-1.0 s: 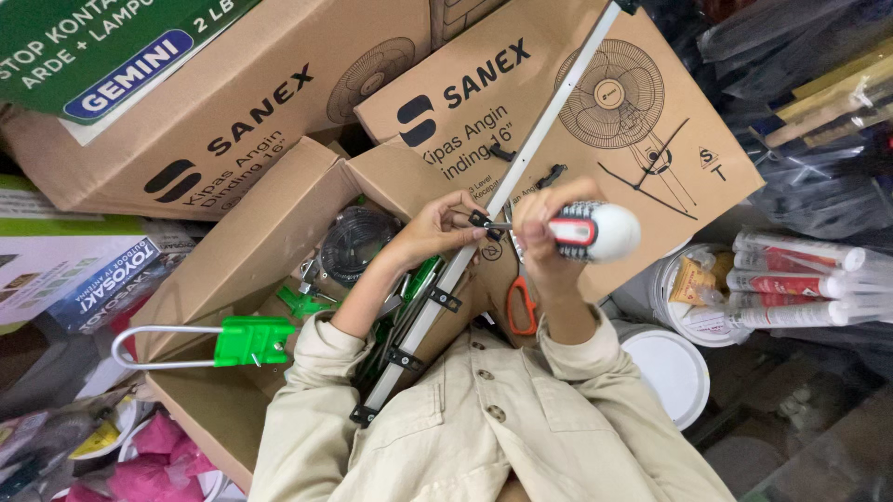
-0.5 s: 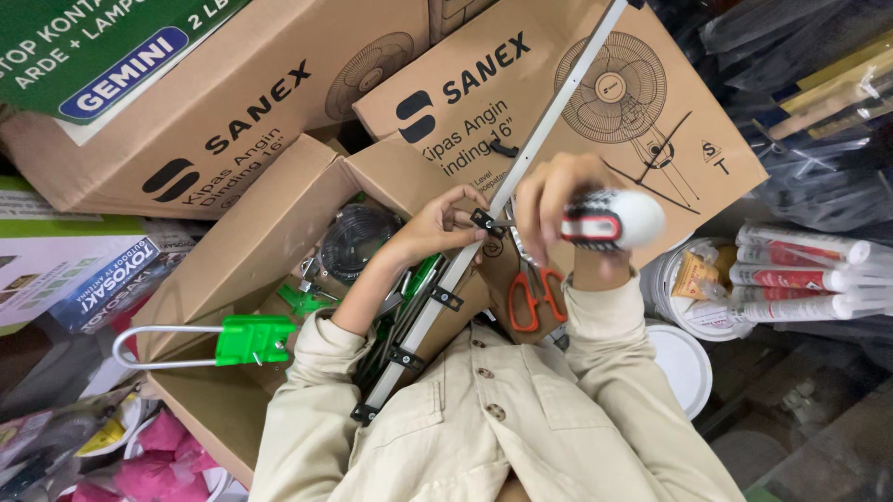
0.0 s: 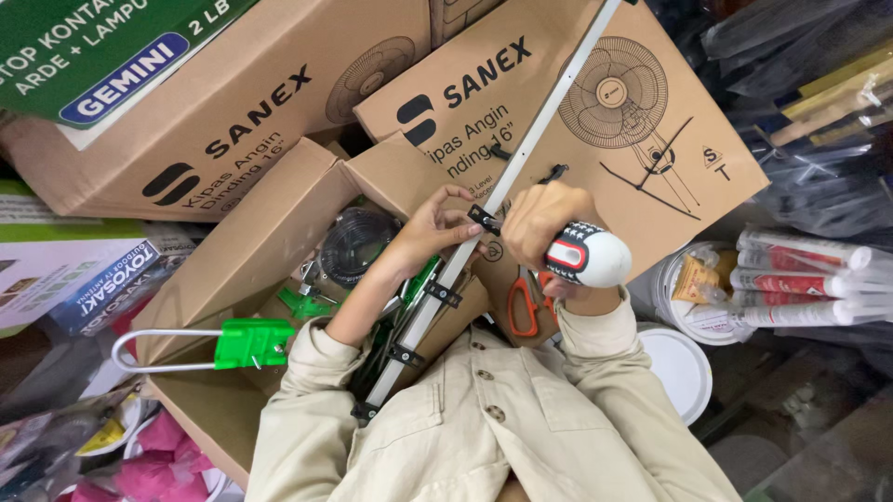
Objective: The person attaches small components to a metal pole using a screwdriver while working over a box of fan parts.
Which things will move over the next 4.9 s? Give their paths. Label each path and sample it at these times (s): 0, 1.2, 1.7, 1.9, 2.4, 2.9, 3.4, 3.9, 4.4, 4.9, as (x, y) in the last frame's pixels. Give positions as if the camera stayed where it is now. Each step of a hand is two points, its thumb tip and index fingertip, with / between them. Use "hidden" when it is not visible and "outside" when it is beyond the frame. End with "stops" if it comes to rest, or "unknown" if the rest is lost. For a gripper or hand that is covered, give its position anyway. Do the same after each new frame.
silver metal pole with black brackets: (493, 204) (493, 203) (497, 205) (496, 205) (497, 212) (501, 214) (488, 218) (478, 209) (469, 223) (467, 233)
red and white flag-pattern screwdriver: (561, 245) hidden (690, 204) (589, 211) (569, 240) (550, 238) (636, 209) (605, 197) (590, 186) (579, 196)
small black plastic bracket: (486, 219) (486, 217) (488, 218) (487, 219) (486, 228) (490, 229) (483, 231) (474, 221) (462, 236) (461, 248)
left hand: (476, 228)/(472, 200) (469, 221)/(453, 197) (483, 235)/(487, 209) (481, 234)/(485, 207) (479, 243)/(484, 216) (486, 243)/(494, 218) (484, 231)/(493, 209) (478, 223)/(479, 196) (462, 242)/(478, 207) (468, 238)/(473, 224)
right hand: (555, 296)/(544, 268) (580, 174)/(590, 169) (703, 188)/(726, 156) (545, 230)/(565, 205) (515, 259)/(549, 237) (498, 246)/(531, 233) (627, 192)/(643, 183) (594, 162)/(628, 144) (566, 178)/(611, 142) (565, 192)/(556, 161)

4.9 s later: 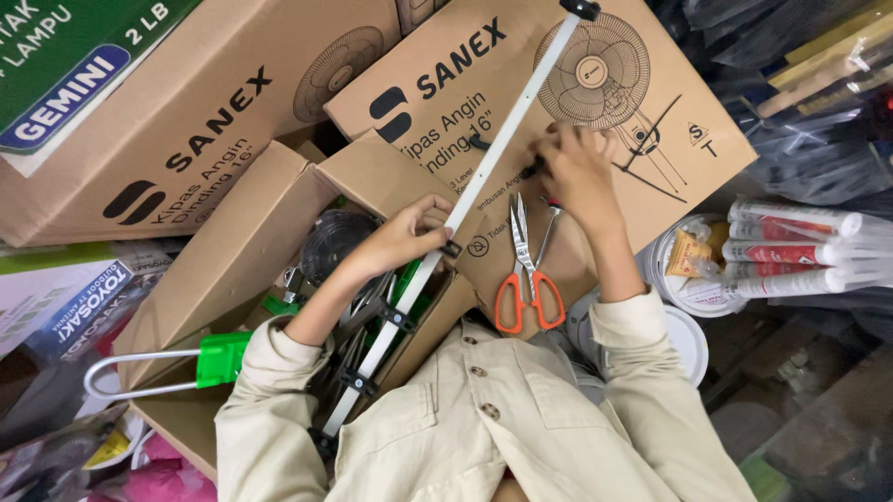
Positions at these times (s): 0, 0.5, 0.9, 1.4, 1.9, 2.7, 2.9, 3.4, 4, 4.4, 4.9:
silver metal pole with black brackets: (449, 229) (443, 242) (454, 244) (450, 257) (448, 262) (446, 258) stops
small black plastic bracket: (444, 244) (444, 259) (447, 261) (443, 276) (440, 279) (436, 275) stops
small black plastic bracket: (532, 167) (532, 162) (566, 146) (541, 167) (531, 168) (486, 212) (483, 216) (476, 212) (478, 218) stops
left hand: (451, 234)/(455, 219) (453, 248)/(450, 227) (450, 227)/(456, 228) (451, 244)/(458, 247) (479, 219)/(496, 204) (470, 216)/(485, 199) (470, 221)/(486, 201) (465, 223)/(481, 205) (465, 228)/(482, 203) (467, 229)/(485, 205) (472, 200)/(491, 196)
right hand: (549, 179)/(537, 148) (547, 170)/(537, 157) (559, 156)/(567, 145) (521, 165)/(528, 159) (516, 167)/(526, 155) (486, 223)/(492, 204) (482, 224)/(490, 209) (477, 227)/(484, 209) (474, 234)/(484, 217) stops

